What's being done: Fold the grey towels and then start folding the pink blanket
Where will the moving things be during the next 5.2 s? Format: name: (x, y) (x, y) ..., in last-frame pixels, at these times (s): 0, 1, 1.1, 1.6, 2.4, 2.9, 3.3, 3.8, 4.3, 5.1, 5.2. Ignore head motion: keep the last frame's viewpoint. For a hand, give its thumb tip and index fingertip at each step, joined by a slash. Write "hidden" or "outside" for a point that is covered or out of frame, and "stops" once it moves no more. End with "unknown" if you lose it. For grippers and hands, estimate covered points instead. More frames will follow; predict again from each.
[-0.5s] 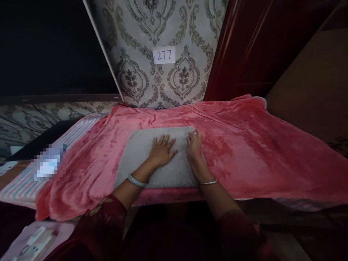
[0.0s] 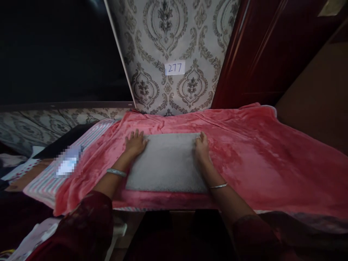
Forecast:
grey towel: (169, 161) (169, 160) (167, 161) (165, 161) (169, 161) (172, 161) (173, 165) (174, 165) (175, 166) (173, 163) (172, 162)
left hand: (147, 139)/(143, 132) (145, 135)/(144, 132) (144, 135)/(144, 134) (141, 140)/(143, 139) (142, 143)/(141, 145) (142, 144)/(141, 146) (143, 147)/(141, 146) (142, 148)/(141, 145) stops
right hand: (196, 136)/(199, 129) (183, 138)/(185, 133) (186, 137)/(187, 133) (181, 155)/(183, 145) (203, 158)/(204, 151) (203, 153)/(205, 153) (205, 150)/(206, 154) (205, 148)/(207, 153) (203, 145)/(206, 151) (209, 160)/(210, 164) (209, 160)/(211, 164)

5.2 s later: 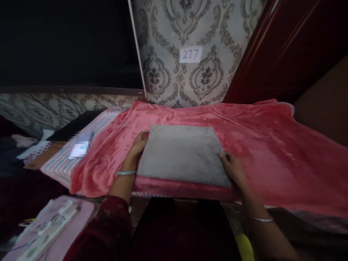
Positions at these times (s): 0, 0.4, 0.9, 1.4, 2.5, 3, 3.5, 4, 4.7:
left hand: (153, 138)/(150, 133) (151, 151)/(146, 141) (145, 149)/(145, 145) (148, 150)/(144, 143) (160, 168)/(160, 155) (160, 164)/(158, 152) (162, 137)/(164, 130) (162, 135)/(164, 129) (150, 137)/(147, 135)
right hand: (220, 154)/(220, 158) (221, 165)/(226, 169) (216, 158)/(219, 146) (201, 159)/(201, 148) (156, 134)/(155, 128) (161, 146)/(158, 138) (160, 163)/(154, 151) (169, 149)/(168, 138) (217, 149)/(218, 141)

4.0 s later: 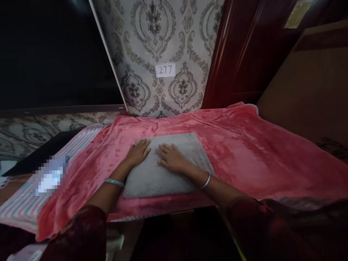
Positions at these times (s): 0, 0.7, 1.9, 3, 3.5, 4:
grey towel: (167, 165) (168, 163) (171, 157) (199, 179) (203, 184) (206, 187)
left hand: (149, 149)/(150, 142) (136, 153)/(134, 150) (137, 148)/(125, 133) (187, 193)/(182, 185) (148, 184)/(161, 176) (170, 169)/(173, 168)
right hand: (157, 163)/(155, 151) (204, 155)/(203, 147) (205, 139)/(202, 123) (228, 197)/(215, 189) (240, 213)/(234, 202) (247, 196)/(235, 194)

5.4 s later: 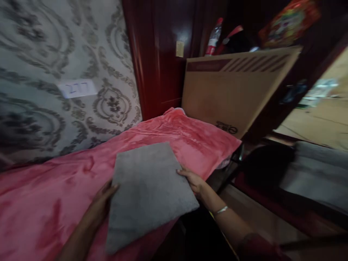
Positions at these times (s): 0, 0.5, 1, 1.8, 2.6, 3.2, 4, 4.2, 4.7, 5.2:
grey towel: (148, 190) (158, 161) (236, 169) outside outside outside hidden hidden hidden hidden
pink blanket: (109, 170) (109, 170) (109, 170) (109, 170) (109, 170) (109, 170) (109, 170) (109, 170) (109, 170) (131, 207)
right hand: (176, 173)/(171, 165) (175, 168)/(170, 153) (308, 168)/(277, 139) outside outside outside (228, 189)/(218, 172) (177, 190)/(168, 183) (162, 184)/(157, 175) (162, 204)/(157, 197)

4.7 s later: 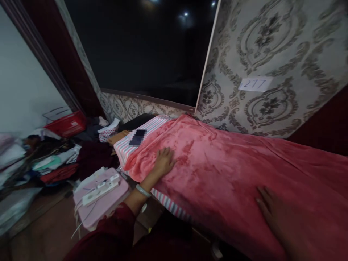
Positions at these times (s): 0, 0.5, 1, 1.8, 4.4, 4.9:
pink blanket: (239, 178) (234, 176) (238, 181) (236, 181) (233, 171) (235, 172)
left hand: (173, 161)/(173, 152) (143, 155)/(142, 155) (144, 145)/(138, 146) (133, 144)/(129, 144) (179, 114)/(176, 114) unknown
right hand: (259, 200)/(258, 188) (246, 208)/(244, 200) (231, 207)/(231, 205) (243, 209)/(243, 219) (249, 182)/(243, 181) (249, 180)/(242, 179)

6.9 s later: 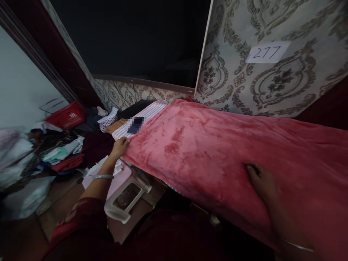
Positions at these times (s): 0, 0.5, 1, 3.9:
pink blanket: (239, 163) (248, 161) (235, 161) (227, 152)
left hand: (130, 140)/(130, 144) (150, 134)/(151, 128) (191, 130)/(190, 123) unknown
right hand: (248, 166)/(243, 164) (247, 165)/(241, 162) (245, 163)/(238, 159) outside

